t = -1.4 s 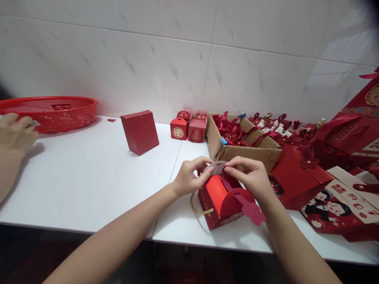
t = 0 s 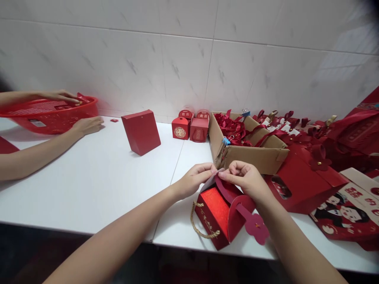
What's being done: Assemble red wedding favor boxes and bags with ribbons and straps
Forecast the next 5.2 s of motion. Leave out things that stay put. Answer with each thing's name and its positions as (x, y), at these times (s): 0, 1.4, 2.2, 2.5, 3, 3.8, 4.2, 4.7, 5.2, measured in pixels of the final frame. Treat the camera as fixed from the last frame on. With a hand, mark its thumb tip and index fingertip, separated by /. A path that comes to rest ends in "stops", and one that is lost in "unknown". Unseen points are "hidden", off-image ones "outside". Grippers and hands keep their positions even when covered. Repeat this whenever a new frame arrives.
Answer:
red favor box with gold rope handle: (220, 213) (206, 207) (201, 208) (200, 208) (202, 206) stops
dark red strap with flower: (253, 223) (224, 187) (219, 190) (217, 191) (220, 185) (221, 184) (221, 184) (220, 185) (221, 181)
left hand: (220, 171)/(211, 180) (210, 172)/(209, 169) (216, 178)/(216, 177) (216, 175)/(217, 175) (213, 178)/(219, 177) (213, 179)/(217, 178) (212, 181)/(217, 180) (211, 184)/(215, 184) (219, 194)/(219, 182)
right hand: (220, 175)/(235, 177) (227, 183)/(226, 183) (224, 193)/(221, 196) (222, 191)/(220, 193) (223, 185)/(224, 186) (224, 182)/(224, 184) stops

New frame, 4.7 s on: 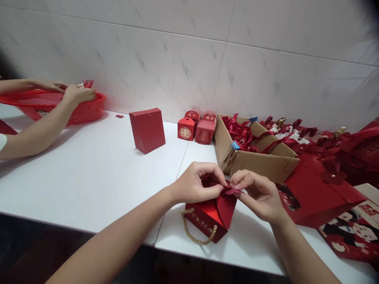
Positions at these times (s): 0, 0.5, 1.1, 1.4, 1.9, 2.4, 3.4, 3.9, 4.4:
red favor box with gold rope handle: (210, 211) (210, 211) (209, 209) (209, 209) (208, 209) (209, 209) (211, 206) (208, 207) (221, 184)
dark red strap with flower: (232, 191) (232, 187) (228, 190) (230, 190) (228, 189) (234, 190) (226, 185) (222, 187) (229, 162)
left hand: (221, 189)/(226, 189) (231, 201)/(230, 188) (222, 188)/(229, 190) (221, 188)/(227, 189) (221, 187)/(225, 188) (221, 187)/(227, 188) (203, 153)/(205, 162) (205, 162)/(205, 169) unknown
right hand: (236, 191)/(239, 193) (236, 190)/(239, 191) (239, 192)/(229, 184) (229, 207)/(230, 189) (227, 195)/(232, 190) (233, 191)/(235, 191) (238, 185)/(236, 178) (229, 176)/(220, 188) (237, 157)/(229, 164)

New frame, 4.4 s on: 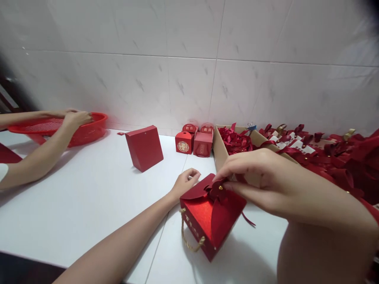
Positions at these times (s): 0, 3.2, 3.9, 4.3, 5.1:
red favor box with gold rope handle: (212, 216) (209, 223) (214, 216) (220, 229) (208, 273)
dark red strap with flower: (220, 189) (216, 194) (224, 190) (227, 199) (209, 208)

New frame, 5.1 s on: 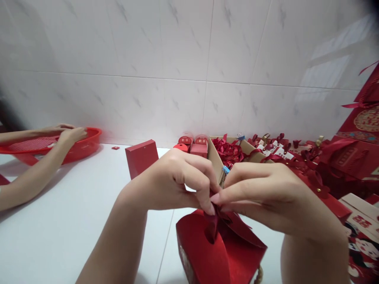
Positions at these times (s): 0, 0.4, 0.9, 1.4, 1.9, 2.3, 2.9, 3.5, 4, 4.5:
red favor box with gold rope handle: (219, 248) (213, 242) (220, 236) (210, 196) (214, 205) (210, 208) stops
dark red strap with flower: (216, 205) (213, 197) (222, 187) (222, 172) (218, 175) (221, 166) (240, 193) (240, 191) (237, 195) (234, 194)
left hand: (219, 208)/(212, 225) (221, 197)/(208, 211) (223, 184)/(212, 194) (210, 165)/(212, 175) (211, 168)/(212, 175) (204, 157)/(207, 161) (220, 165)/(222, 176) (215, 155)/(218, 146) (215, 161)/(211, 156) (215, 161)/(217, 163)
right hand: (227, 204)/(216, 207) (228, 192)/(225, 202) (236, 185)/(236, 192) (242, 173)/(235, 169) (225, 167)/(218, 164) (231, 162)/(229, 159) (225, 188)/(218, 155) (225, 182)/(219, 154) (226, 181)/(217, 166) (226, 181)/(215, 147)

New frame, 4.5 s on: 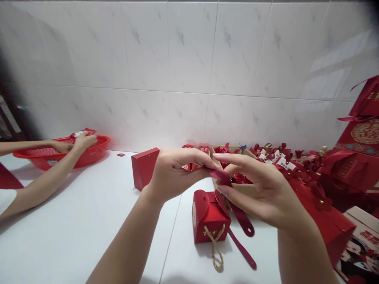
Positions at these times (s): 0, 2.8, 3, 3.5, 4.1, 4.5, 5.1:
dark red strap with flower: (233, 201) (258, 165) hidden hidden hidden hidden hidden
red satin ribbon: hidden hidden hidden (239, 178) (250, 156) (261, 159) (279, 212)
left hand: (216, 170)/(218, 172) (204, 154)/(222, 126) (205, 155)/(221, 130) (238, 174)/(242, 176) (226, 171)/(221, 187) (211, 177)/(201, 196) (223, 283)/outside
right hand: (227, 189)/(216, 158) (263, 162)/(266, 160) (273, 150)/(273, 147) (247, 162)/(237, 150) (289, 133)/(299, 127) (343, 134)/(367, 124) (283, 144)/(285, 133)

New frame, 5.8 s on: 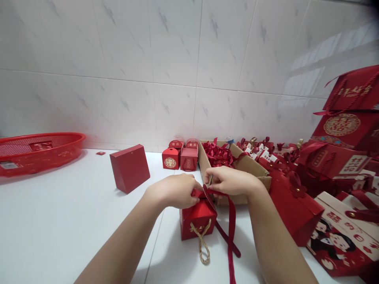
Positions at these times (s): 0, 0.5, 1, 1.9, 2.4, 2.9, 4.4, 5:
red satin ribbon: (232, 222) (229, 224) (219, 228) (214, 221) (217, 221) (216, 220) (195, 192) (198, 193)
left hand: (197, 199)/(196, 204) (203, 191)/(202, 197) (197, 163)/(200, 169) (190, 199)/(190, 190) (186, 197)/(189, 184) (187, 194)/(183, 185) (160, 131)/(160, 139) (179, 143)/(177, 140)
right hand: (213, 189)/(208, 187) (213, 188)/(209, 186) (200, 166)/(198, 178) (205, 168)/(211, 175) (199, 187)/(205, 191) (196, 188)/(201, 193) (215, 186)/(216, 189) (226, 159)/(218, 162)

